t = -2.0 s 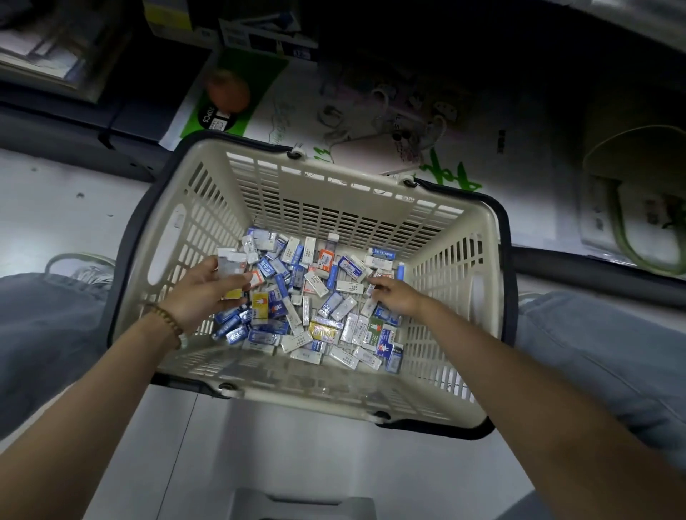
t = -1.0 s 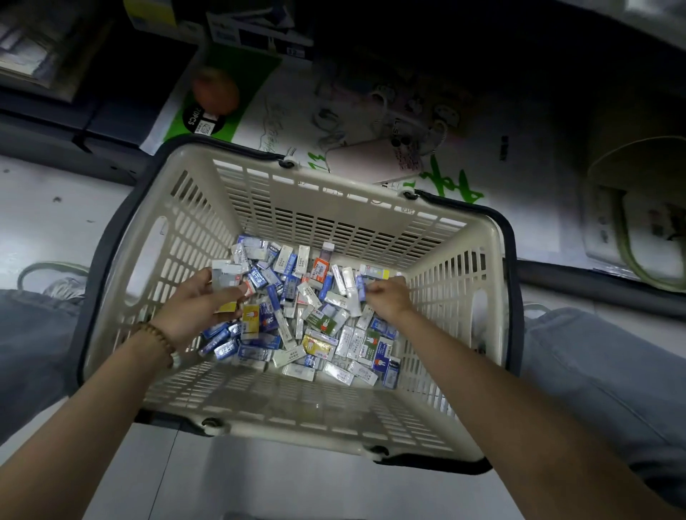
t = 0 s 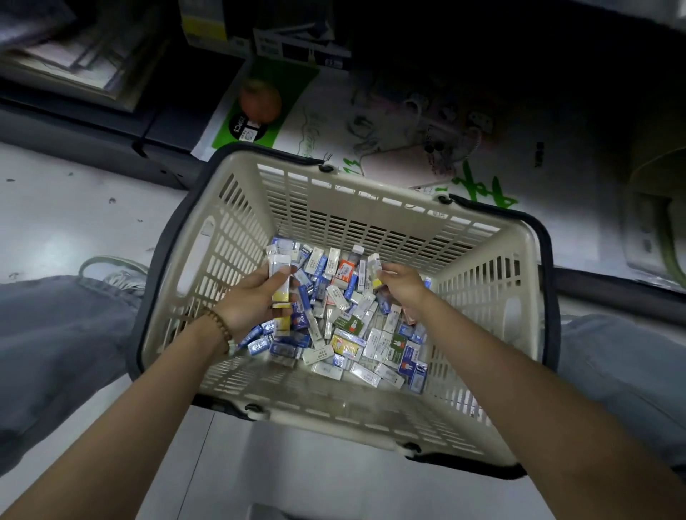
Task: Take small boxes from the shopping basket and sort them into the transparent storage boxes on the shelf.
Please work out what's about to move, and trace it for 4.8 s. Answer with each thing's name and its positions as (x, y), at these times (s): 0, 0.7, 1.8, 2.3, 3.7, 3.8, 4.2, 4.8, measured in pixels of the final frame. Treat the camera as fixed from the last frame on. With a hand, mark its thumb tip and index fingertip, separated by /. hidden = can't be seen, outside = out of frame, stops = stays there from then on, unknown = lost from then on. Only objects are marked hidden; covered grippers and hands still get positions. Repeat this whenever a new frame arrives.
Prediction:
white and yellow small box: (280, 279) outside hidden hidden hidden hidden hidden hidden
white and yellow small box: (376, 272) outside outside outside outside outside hidden hidden
left hand: (287, 267)/(298, 270) outside unknown
right hand: (377, 273)/(377, 267) outside unknown

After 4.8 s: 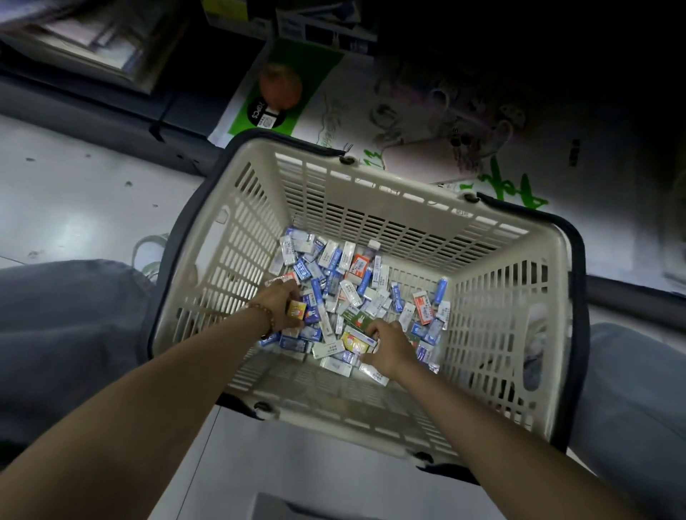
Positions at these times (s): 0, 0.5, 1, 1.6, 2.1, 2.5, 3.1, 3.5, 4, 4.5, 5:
orange and white small boxes: (283, 279) (293, 280) (290, 285) (328, 264) (318, 269) (302, 269) (310, 263) (337, 272) (324, 286) (319, 285) (358, 183)
orange and white small box: hidden hidden hidden hidden hidden (347, 299) (379, 287) (375, 273) hidden hidden hidden
orange and white small box: (422, 308) (422, 308) (422, 308) (422, 308) (422, 308) (422, 308) (422, 308) (422, 308) (426, 305) (429, 313) (431, 220)
left hand: (299, 325)/(295, 300) (301, 286)/(298, 290) (292, 292)/(286, 280) (324, 258)/(328, 263) (317, 274)/(318, 269) (319, 260)/(309, 259) (307, 232)/(318, 250) (333, 231)/(359, 273) (345, 297)/(338, 288) (339, 284)/(331, 286) (392, 112)/(394, 185)
right hand: (359, 352)/(367, 332) (368, 310)/(372, 305) (346, 295)/(353, 262) (373, 250)/(361, 245) (363, 274)/(362, 266) (341, 304)/(350, 281) (382, 285)/(387, 284) (391, 259)/(379, 250) (419, 314)/(421, 286) (425, 311)/(426, 302) (438, 185)/(422, 182)

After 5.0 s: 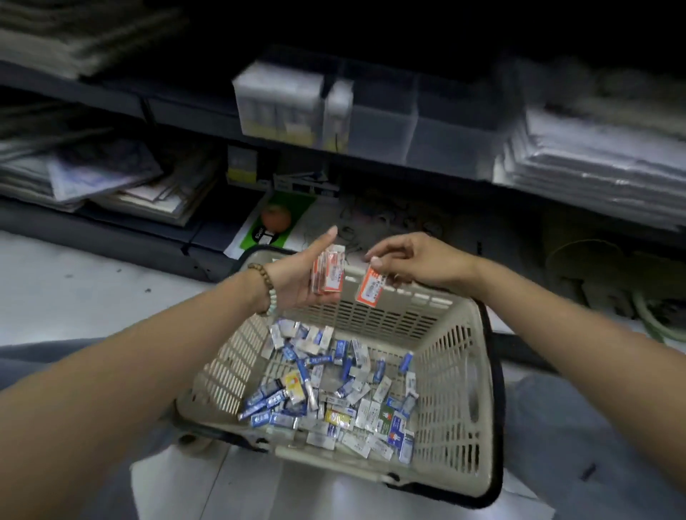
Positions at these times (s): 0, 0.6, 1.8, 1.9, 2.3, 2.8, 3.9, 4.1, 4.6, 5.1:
orange and white small boxes: (329, 270) (361, 202) (384, 87) (379, 92) (366, 110) (364, 110) (361, 115) stops
green and white small box: (384, 415) (384, 415) (384, 415) (384, 415) (384, 415) (384, 415) (384, 415) (384, 415) (386, 414) (347, 380)
left hand: (341, 229)/(349, 268) (381, 226)/(385, 208) (265, 51)/(225, 35) (269, 64)/(230, 58) (261, 63)/(235, 62) (260, 61)/(236, 61) (319, 372)/(309, 353) (305, 386)/(293, 385) (306, 385)/(285, 401) (311, 368)/(303, 380)
right hand: (371, 264)/(363, 264) (379, 177)/(368, 161) (378, 62)/(384, 59) (369, 73)/(383, 61) (354, 106)/(377, 80) (355, 97)/(373, 109) (391, 398)/(391, 404) (387, 413)/(387, 403) (390, 426)/(384, 395) (356, 371)/(355, 369)

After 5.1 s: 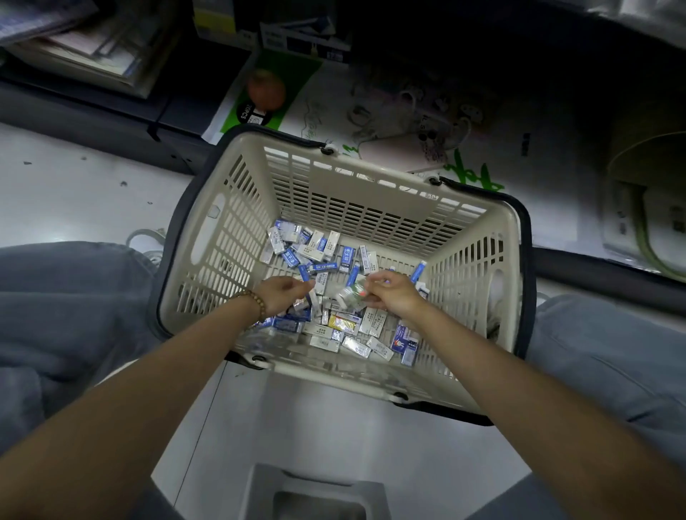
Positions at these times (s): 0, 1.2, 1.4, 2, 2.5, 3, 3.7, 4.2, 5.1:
green and white small box: (353, 294) (261, 262) (265, 265) (288, 188) outside outside outside outside outside
green and white small box: hidden (353, 271) (350, 275) (342, 158) outside outside outside outside outside
left hand: (313, 281)/(306, 291) (272, 265)/(266, 258) (274, 263)/(263, 260) (283, 165)/(296, 177) outside outside outside outside outside
right hand: (363, 284)/(362, 282) (343, 285)/(346, 270) (348, 286)/(351, 262) (343, 174)/(340, 161) outside outside outside outside outside

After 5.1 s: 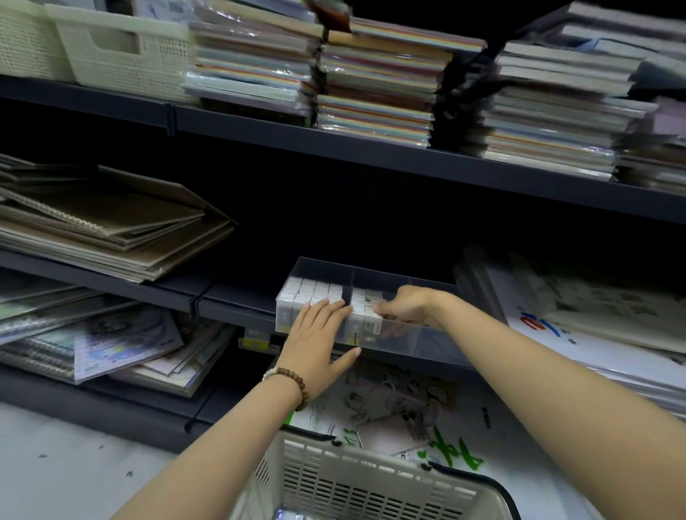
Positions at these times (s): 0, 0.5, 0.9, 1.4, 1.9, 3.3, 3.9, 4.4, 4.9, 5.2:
blue and white small boxes: hidden hidden outside outside outside outside outside outside (236, 509) (237, 508)
blue and white small box: hidden hidden outside outside outside outside outside (297, 511) (242, 490) (242, 489)
left hand: (362, 342)/(353, 298) (352, 415)/(352, 373) outside outside outside outside outside (306, 516)/outside (250, 493)/(255, 499) (251, 492)/(255, 496)
right hand: (373, 303)/(387, 302) (403, 406)/(396, 399) outside outside outside outside outside (317, 504)/(307, 494) outside outside

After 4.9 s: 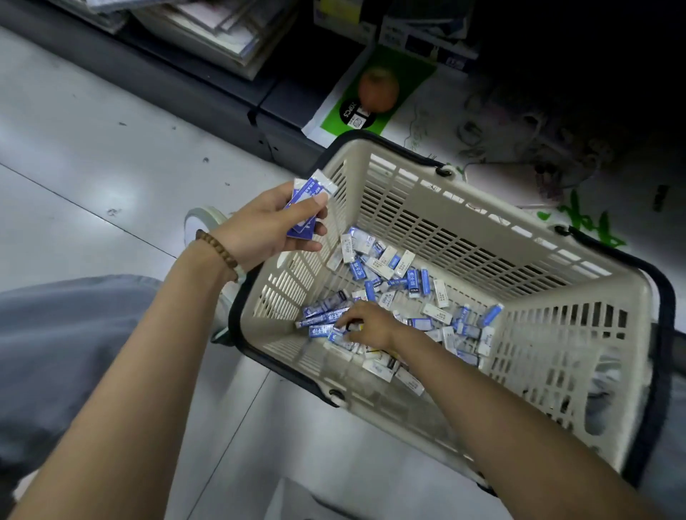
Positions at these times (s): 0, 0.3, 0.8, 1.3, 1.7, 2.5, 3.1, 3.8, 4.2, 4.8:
blue and white small boxes: (305, 209) (307, 208) (341, 254) (334, 270) (332, 270) (344, 273) (511, 136) outside outside outside
blue and white small box: (313, 191) (313, 190) (349, 244) hidden hidden hidden hidden hidden hidden hidden
blue and white small box: (352, 324) (382, 315) (424, 336) (431, 331) (414, 316) hidden hidden hidden hidden hidden
left hand: (323, 195)/(328, 202) (323, 194)/(329, 200) (363, 258)/(362, 252) (361, 270)/(353, 273) (360, 258)/(357, 270) (367, 251)/(356, 267) (626, 91)/(577, 120) outside outside outside
right hand: (346, 335)/(338, 323) (375, 334)/(372, 312) (433, 326)/(440, 320) (428, 350)/(430, 317) (430, 318)/(423, 321) (401, 265)/(387, 267) (544, 147)/(537, 111) outside outside outside

